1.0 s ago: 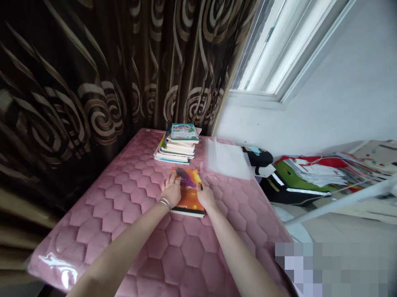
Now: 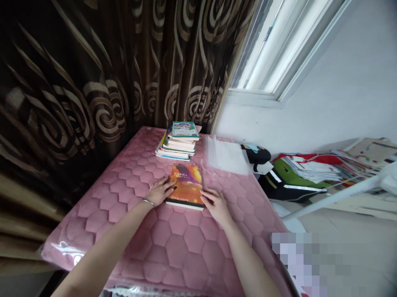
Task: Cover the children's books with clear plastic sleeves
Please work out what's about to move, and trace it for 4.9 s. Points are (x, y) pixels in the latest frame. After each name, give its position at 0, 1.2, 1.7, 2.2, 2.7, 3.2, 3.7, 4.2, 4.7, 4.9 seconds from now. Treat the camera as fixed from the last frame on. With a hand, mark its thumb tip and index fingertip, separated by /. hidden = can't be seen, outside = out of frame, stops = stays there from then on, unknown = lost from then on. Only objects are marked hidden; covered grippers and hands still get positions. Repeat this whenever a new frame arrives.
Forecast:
left hand: (172, 189)/(175, 181) (169, 202)/(173, 198) (168, 202)/(172, 197) (181, 205)/(172, 195) (171, 203)/(172, 196) (173, 205)/(172, 197) (157, 182)/(161, 182) (162, 184)/(165, 180) (167, 195)/(166, 183) (165, 194)/(166, 185)
right hand: (203, 196)/(200, 191) (204, 208)/(201, 205) (203, 209)/(201, 205) (191, 205)/(198, 202) (202, 206)/(198, 201) (194, 168)/(194, 165) (205, 184)/(206, 192) (209, 191)/(209, 199) (208, 202)/(210, 192) (208, 202)/(209, 193)

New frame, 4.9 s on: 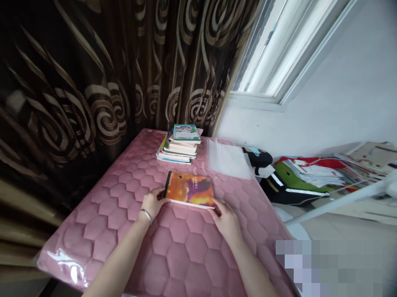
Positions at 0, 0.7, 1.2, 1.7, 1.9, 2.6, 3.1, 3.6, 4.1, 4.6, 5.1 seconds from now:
left hand: (166, 199)/(167, 189) (165, 199)/(166, 190) (167, 198)/(170, 193) (166, 199)/(170, 194) (166, 198)/(169, 193) (184, 201)/(185, 201) (160, 197)/(159, 199) (161, 198)/(165, 195) (176, 202)/(177, 195) (176, 201)/(176, 194) (165, 197)/(168, 195)
right hand: (210, 208)/(211, 199) (211, 207)/(211, 204) (211, 208)/(210, 206) (210, 207)/(207, 202) (209, 207)/(208, 202) (194, 203)/(194, 205) (212, 206)/(209, 205) (213, 206)/(209, 205) (201, 206)/(204, 205) (198, 203)/(201, 202) (212, 204)/(207, 200)

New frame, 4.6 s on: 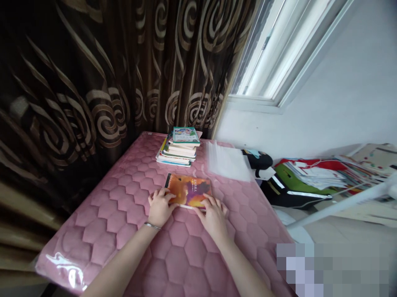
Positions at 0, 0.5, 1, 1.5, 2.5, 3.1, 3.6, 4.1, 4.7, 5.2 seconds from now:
left hand: (175, 204)/(175, 197) (164, 200)/(167, 198) (179, 216)/(179, 211) (176, 202)/(176, 196) (169, 204)/(173, 195) (171, 212)/(171, 199) (170, 212)/(173, 201) (170, 210)/(175, 207) (177, 215)/(179, 209) (177, 212)/(178, 209)
right hand: (197, 206)/(200, 205) (212, 207)/(206, 203) (199, 181)/(197, 179) (202, 187)/(204, 192) (204, 202)/(205, 210) (206, 218)/(204, 208) (204, 216)/(202, 210) (203, 215)/(200, 211) (198, 217)/(199, 211) (195, 214)/(194, 210)

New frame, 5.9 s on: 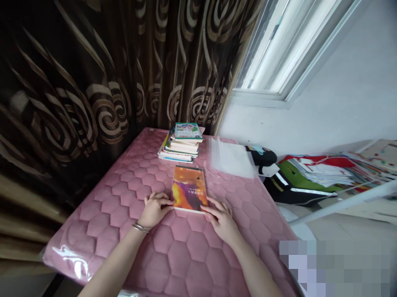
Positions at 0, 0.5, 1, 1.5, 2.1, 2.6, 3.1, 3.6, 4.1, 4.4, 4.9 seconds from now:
left hand: (171, 206)/(175, 203) (186, 210)/(185, 207) (175, 209)/(174, 203) (176, 209)/(174, 202) (161, 183)/(162, 176) (167, 187)/(169, 184) (175, 195)/(179, 194) (185, 200)/(188, 200) (166, 197)/(170, 194) (165, 196)/(170, 193) (181, 199)/(182, 197)
right hand: (209, 212)/(200, 208) (192, 209)/(195, 208) (204, 211)/(197, 207) (196, 171)/(194, 168) (210, 186)/(212, 193) (210, 192)/(212, 201) (211, 192)/(214, 198) (191, 201)/(194, 202) (212, 203)/(214, 203) (212, 202)/(212, 205) (198, 203)/(201, 202)

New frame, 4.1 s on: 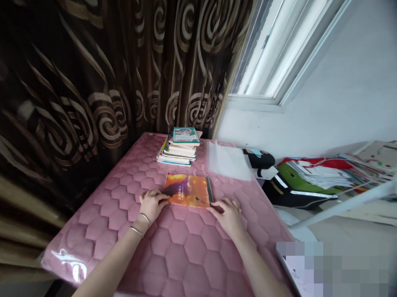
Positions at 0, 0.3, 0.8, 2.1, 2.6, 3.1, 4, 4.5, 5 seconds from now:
orange book in clear plastic sleeve: (187, 190) (187, 189) (188, 189) (187, 190) (187, 200) (185, 199) (187, 184) (185, 193) (183, 192)
left hand: (165, 200)/(169, 197) (164, 199)/(169, 196) (179, 202)/(181, 200) (162, 199)/(166, 196) (161, 195)/(165, 191) unknown
right hand: (210, 206)/(213, 206) (210, 205)/(211, 207) (197, 205)/(199, 205) (191, 178)/(190, 177) (197, 192)/(204, 198) (197, 193)/(198, 202) (202, 186)/(200, 190) unknown

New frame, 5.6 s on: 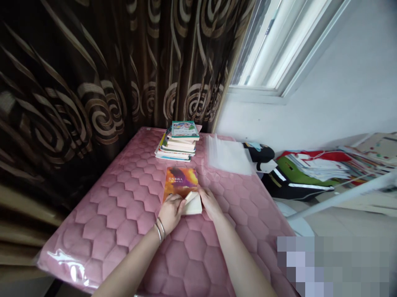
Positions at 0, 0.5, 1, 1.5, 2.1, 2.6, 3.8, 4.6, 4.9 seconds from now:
orange book in clear plastic sleeve: (182, 189) (184, 190) (187, 184) (187, 179) (184, 187) (158, 188) (134, 158) stops
left hand: (186, 201)/(189, 206) (167, 189)/(165, 187) (177, 186)/(178, 184) (172, 184)/(173, 182) (171, 179)/(172, 185) (147, 181)/(144, 185) (124, 169)/(122, 162) stops
right hand: (198, 186)/(192, 190) (198, 189)/(193, 189) (203, 186)/(199, 182) (201, 188)/(198, 182) (199, 184)/(197, 188) (167, 192)/(167, 196) (139, 161)/(139, 165) (140, 172)/(138, 166) (141, 170)/(140, 165)

